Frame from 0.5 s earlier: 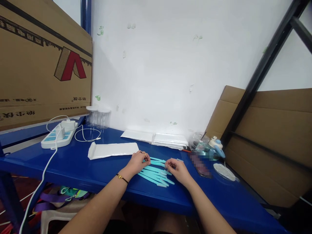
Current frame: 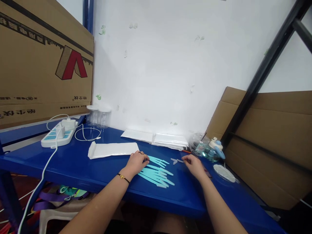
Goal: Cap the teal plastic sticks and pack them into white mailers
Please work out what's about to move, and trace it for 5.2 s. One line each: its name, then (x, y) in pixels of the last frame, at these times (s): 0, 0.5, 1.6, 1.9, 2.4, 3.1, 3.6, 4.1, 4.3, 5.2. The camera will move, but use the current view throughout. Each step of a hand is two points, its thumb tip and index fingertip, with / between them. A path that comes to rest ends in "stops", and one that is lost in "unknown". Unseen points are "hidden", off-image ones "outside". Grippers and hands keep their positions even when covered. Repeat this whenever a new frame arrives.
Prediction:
left hand: (148, 161)/(149, 162) (149, 160)/(151, 159) (151, 155)/(149, 156) (153, 162)/(150, 163) (151, 158)/(151, 157) (150, 154)/(148, 157) (149, 153)/(148, 155) (151, 154)/(150, 157) (152, 158)/(149, 160) (152, 155)/(152, 156)
right hand: (184, 161)/(181, 160) (175, 166)/(174, 167) (170, 157)/(169, 159) (167, 161)/(166, 163) (163, 164)/(163, 164) (178, 160)/(177, 161) (175, 158)/(175, 159) (167, 159)/(166, 159) (170, 158)/(168, 157) (172, 164)/(172, 164)

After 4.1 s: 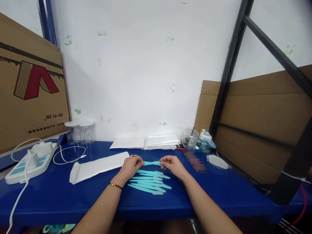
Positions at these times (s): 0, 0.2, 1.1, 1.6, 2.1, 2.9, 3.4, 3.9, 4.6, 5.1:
white padded mailer: (100, 166) (100, 166) (100, 166) (100, 166) (100, 166) (100, 166) (100, 166) (100, 166) (105, 168) (135, 171)
bunch of teal plastic sticks: (149, 182) (149, 182) (149, 182) (149, 182) (149, 186) (155, 184) (148, 176) (173, 203) (182, 176) (172, 162)
left hand: (143, 162)/(142, 165) (145, 166)/(142, 169) (146, 162)/(146, 163) (149, 164)/(148, 161) (149, 195)/(151, 177) (149, 187)/(151, 180) (161, 172)/(158, 172) (173, 219)/(175, 221) (93, 171)/(84, 172) (124, 151)/(131, 145)
right hand: (160, 163)/(159, 163) (163, 161)/(161, 161) (166, 167)/(167, 167) (161, 166)/(161, 163) (154, 194)/(151, 178) (158, 190)/(155, 176) (146, 161)/(142, 150) (167, 222)/(163, 231) (171, 169)/(171, 167) (157, 168)/(158, 157)

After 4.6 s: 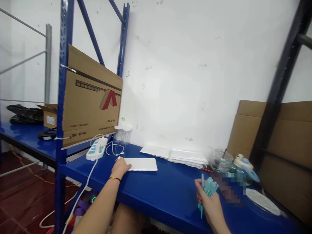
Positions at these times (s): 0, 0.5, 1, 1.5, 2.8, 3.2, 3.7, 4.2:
white padded mailer: (138, 164) (166, 170) (178, 165) (179, 171) (179, 176) (178, 176) (178, 177) (174, 183)
bunch of teal plastic sticks: (207, 192) (197, 171) (194, 181) (200, 186) (191, 157) (190, 156) hidden hidden
left hand: (130, 164)/(125, 163) (159, 152)/(164, 149) (176, 169)/(179, 152) (185, 193)/(169, 147) (187, 180)/(182, 161) (187, 180)/(179, 155) (182, 174)/(184, 163) (173, 197)/(178, 188)
right hand: (196, 182)/(196, 180) (184, 172)/(185, 164) (181, 178)/(185, 184) (184, 184)/(187, 187) (181, 153)/(180, 147) (184, 145)/(180, 142) (188, 163)/(182, 143) (189, 198)/(184, 201)

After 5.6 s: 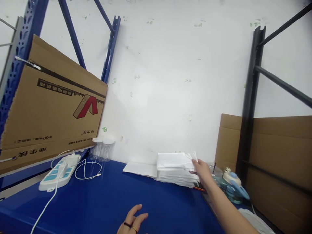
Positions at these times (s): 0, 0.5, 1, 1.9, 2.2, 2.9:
white padded mailer: (175, 161) (179, 170) stops
white padded mailer: (140, 169) (140, 169) (139, 170) (155, 181) (155, 176) (123, 167)
bunch of teal plastic sticks: hidden hidden hidden (169, 201) (163, 202) (153, 203)
right hand: (193, 160)/(190, 161) (157, 176)/(157, 168) (155, 173)/(152, 173) (169, 230)/(169, 191) unknown

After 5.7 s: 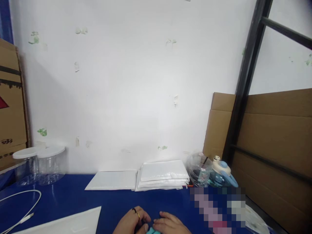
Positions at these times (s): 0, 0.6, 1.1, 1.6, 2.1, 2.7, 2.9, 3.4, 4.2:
bunch of teal plastic sticks: (152, 231) outside outside stops
teal plastic stick: hidden hidden hidden (149, 233) (150, 221) (151, 220) (148, 213) (145, 214) (147, 219)
clear plastic cap: hidden hidden hidden hidden hidden (160, 224) (165, 219) (166, 215) hidden
left hand: (146, 228)/(149, 226) outside/(150, 226) outside/(144, 232) outside/(141, 229) (143, 222)/(144, 218) (144, 217)/(146, 214) (143, 215)/(145, 211) (138, 212)/(142, 211) outside
right hand: outside/(150, 228) (165, 214)/(160, 214) (158, 232)/(157, 225) (159, 231)/(160, 228) (160, 219)/(160, 217) (161, 214)/(162, 217) (163, 211)/(163, 214) (168, 211)/(168, 212) (160, 233)/outside

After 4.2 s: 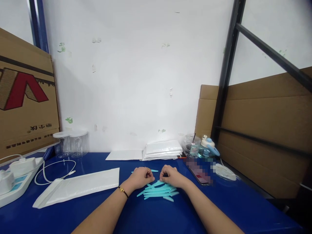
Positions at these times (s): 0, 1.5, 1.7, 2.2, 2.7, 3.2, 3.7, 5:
left hand: (154, 179)/(152, 181) (151, 183)/(149, 181) (148, 181)/(148, 181) (142, 174)/(141, 174) (146, 179)/(147, 182) (153, 189)/(150, 186) (139, 175)/(139, 177) (150, 186)/(148, 186)
right hand: (161, 179)/(161, 180) (172, 181)/(172, 180) (170, 180)/(170, 180) (171, 179)/(172, 179) (168, 180)/(168, 180) (176, 193)/(176, 188) (173, 176)/(175, 175) (171, 188)/(171, 185)

